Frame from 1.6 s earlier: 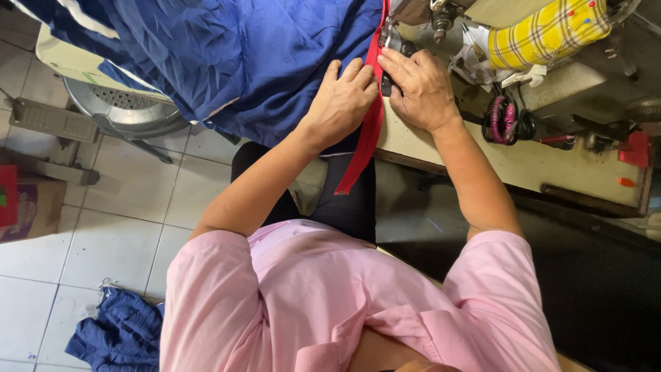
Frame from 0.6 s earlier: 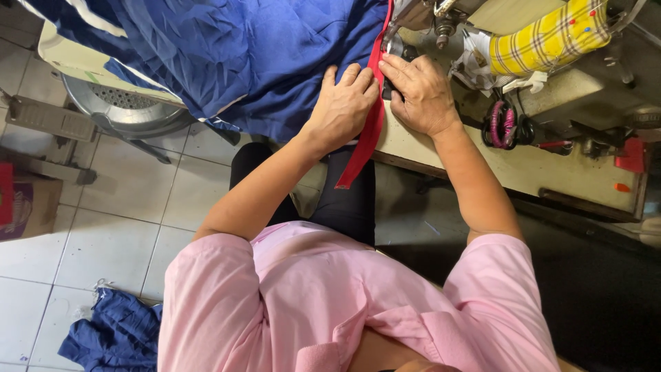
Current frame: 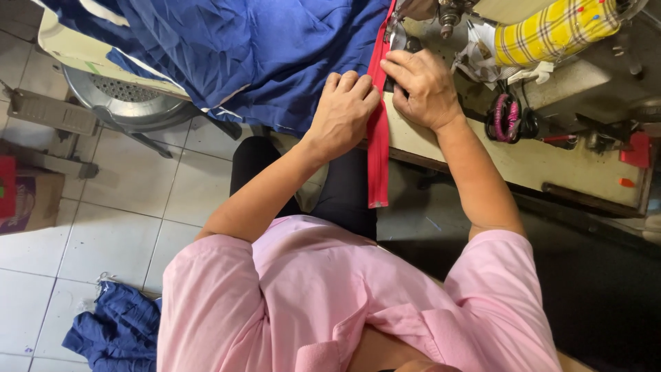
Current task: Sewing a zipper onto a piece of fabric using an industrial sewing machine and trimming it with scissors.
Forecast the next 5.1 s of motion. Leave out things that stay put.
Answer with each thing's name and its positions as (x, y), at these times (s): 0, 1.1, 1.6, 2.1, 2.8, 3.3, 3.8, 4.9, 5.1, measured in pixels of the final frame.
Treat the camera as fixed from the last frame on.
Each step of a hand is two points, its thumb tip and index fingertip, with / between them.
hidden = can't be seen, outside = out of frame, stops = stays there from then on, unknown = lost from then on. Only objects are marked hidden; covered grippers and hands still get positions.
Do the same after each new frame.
blue fabric garment: (248, 57) (247, 56) (239, 68) (232, 65) (239, 54) (250, 64) (250, 62) (247, 47) (247, 44)
red zipper: (378, 109) (357, 68) (352, 60) (347, 57) (355, 85) (368, 115) (369, 114) (370, 94) (370, 93)
left hand: (361, 102)/(369, 100) (364, 65)/(372, 73) (351, 47)/(337, 71) (349, 46)/(348, 67) (372, 95)/(368, 88) (370, 117)/(366, 121) (368, 131)/(372, 124) (359, 139)/(370, 113) (357, 133)/(369, 108)
right hand: (399, 81)/(383, 62) (402, 75)/(384, 53) (395, 113)/(373, 99) (375, 114)/(369, 109) (373, 120)/(372, 119) (370, 137)/(370, 123) (375, 143)/(369, 133) (402, 82)/(379, 63) (394, 87)/(378, 58)

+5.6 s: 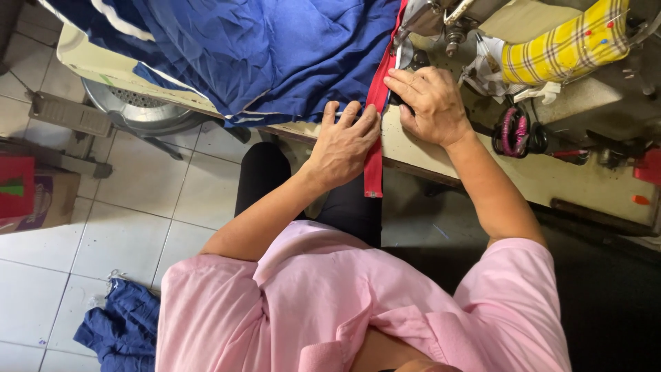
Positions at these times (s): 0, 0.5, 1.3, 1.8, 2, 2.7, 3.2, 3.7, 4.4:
blue fabric garment: (256, 55) (255, 51) (251, 46) (254, 45) (254, 45) (259, 41) (260, 37) (259, 34) (253, 29)
red zipper: (376, 101) (377, 95) (380, 85) (383, 79) (385, 73) (388, 68) (386, 65) (384, 64) (385, 59)
left hand: (365, 136)/(376, 115) (368, 129)/(377, 108) (376, 117)/(381, 95) (382, 107)/(386, 80) (382, 99)/(387, 79) (383, 91)/(391, 69) (382, 101)/(393, 69) (387, 97)/(393, 69) (383, 95)/(393, 72)
right hand: (399, 104)/(386, 79) (395, 105)/(388, 71) (397, 103)/(387, 72) (397, 100)/(388, 72) (398, 101)/(390, 68) (399, 97)/(397, 58) stops

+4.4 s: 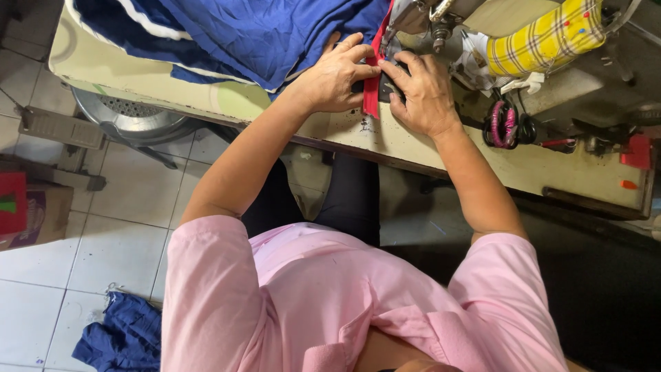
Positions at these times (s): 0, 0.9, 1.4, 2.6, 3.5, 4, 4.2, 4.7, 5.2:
blue fabric garment: (243, 36) (243, 30) (241, 32) (226, 27) (228, 27) (220, 33) (216, 34) (200, 45) (205, 44)
red zipper: (373, 60) (379, 57) (379, 62) (386, 57) (383, 63) (350, 61) (348, 65) (316, 80) (358, 98)
left hand: (373, 95)/(381, 72) (357, 64)/(362, 62) (364, 38)/(370, 31) (378, 27)/(384, 12) (366, 54)/(364, 51) (325, 87)/(317, 89) (320, 90)/(312, 92) (310, 112)/(306, 83) (354, 130)/(368, 113)

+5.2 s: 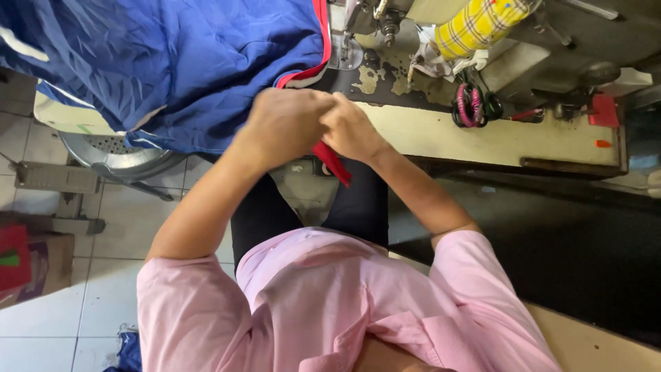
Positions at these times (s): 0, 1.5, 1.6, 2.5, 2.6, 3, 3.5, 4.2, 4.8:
blue fabric garment: (170, 67) (164, 79) (166, 83) (182, 122) stops
red zipper: (291, 81) (271, 99) (270, 102) (240, 164) stops
pink and black handled scissors: (469, 100) (438, 103) (437, 103) (307, 220) (311, 221) (318, 206) (316, 201) (372, 104) (398, 122)
left hand: (323, 126)/(332, 108) (441, 89)/(444, 84) (441, 90)/(443, 87) (324, 252)/(326, 223) (324, 249)/(331, 222) (332, 221)/(336, 198) (334, 228)/(332, 204) (369, 133)/(379, 92) (403, 110)/(402, 110)
right hand: (319, 119)/(304, 112) (308, 124)/(310, 121) (308, 124)/(309, 121) (315, 127)/(313, 126) (313, 126)/(312, 125) (312, 125)/(312, 128) (337, 107)/(339, 110) (439, 83)/(434, 75) (422, 104)/(421, 93)

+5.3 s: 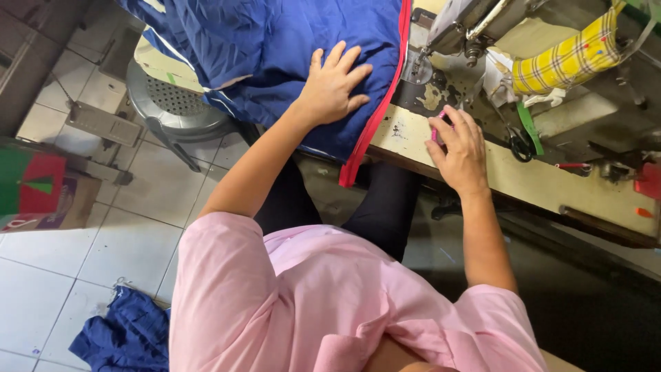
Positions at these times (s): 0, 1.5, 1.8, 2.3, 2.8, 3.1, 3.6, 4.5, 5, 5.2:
blue fabric garment: (284, 67) (236, 62) (226, 61) (233, 58) (232, 62) (230, 64) (224, 59) (221, 56) (224, 52) (226, 50)
red zipper: (386, 98) (351, 80) (337, 74) (348, 76) (356, 87) (356, 91) (346, 89) (353, 79) (362, 73) (362, 71)
pink and black handled scissors: (447, 116) (468, 121) stops
left hand: (368, 96)/(370, 66) (316, 135)/(311, 113) (353, 87)/(354, 77) (377, 58)/(382, 35) (378, 70)/(380, 51) (372, 65)/(377, 49) (374, 70)/(378, 50) (373, 19)/outside (378, 19)/(384, 4) (387, 19)/(385, 6)
right hand: (428, 140)/(432, 121) (385, 50)/(390, 48) (378, 60)/(375, 39) (372, 64)/(379, 26) (386, 88)/(409, 52) (375, 79)/(385, 61) (378, 58)/(375, 33) (377, 35)/(387, 16) (387, 21)/(392, 14) (389, 21)/(389, 6)

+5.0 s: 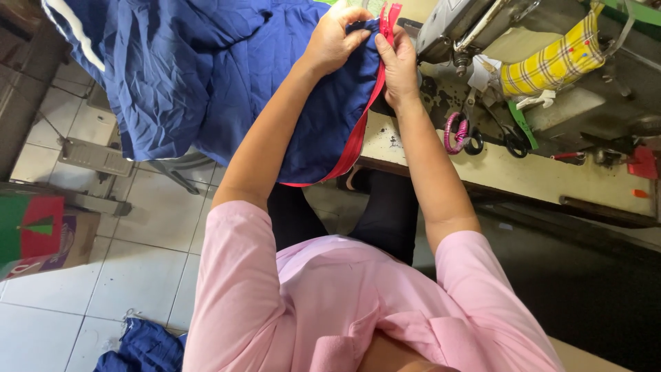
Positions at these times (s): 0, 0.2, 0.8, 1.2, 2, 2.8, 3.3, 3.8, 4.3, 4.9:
blue fabric garment: (227, 88) (229, 87) (227, 89) (228, 92) (232, 99) (247, 107) (253, 111) (255, 120) (256, 124) (251, 103)
red zipper: (371, 103) (372, 104) (371, 115) (372, 121) (375, 142) (384, 138) (379, 148) (381, 147) (392, 151) (394, 144)
left hand: (368, 33)/(372, 19) (377, 34)/(374, 21) (382, 50)/(373, 45) (383, 61)/(375, 60) (380, 96)/(385, 96) (387, 157)/(376, 138) (367, 153)/(363, 155) (357, 158)/(360, 168) (376, 172)/(379, 180) (394, 116)/(395, 105)
right hand: (377, 36)/(382, 28) (380, 36)/(378, 21) (380, 55)/(381, 43) (383, 68)/(385, 53) (401, 113)/(421, 85) (408, 111)/(401, 102) (399, 112)/(394, 125) (395, 114)/(394, 124) (407, 127)/(396, 125) (415, 129)/(402, 117)

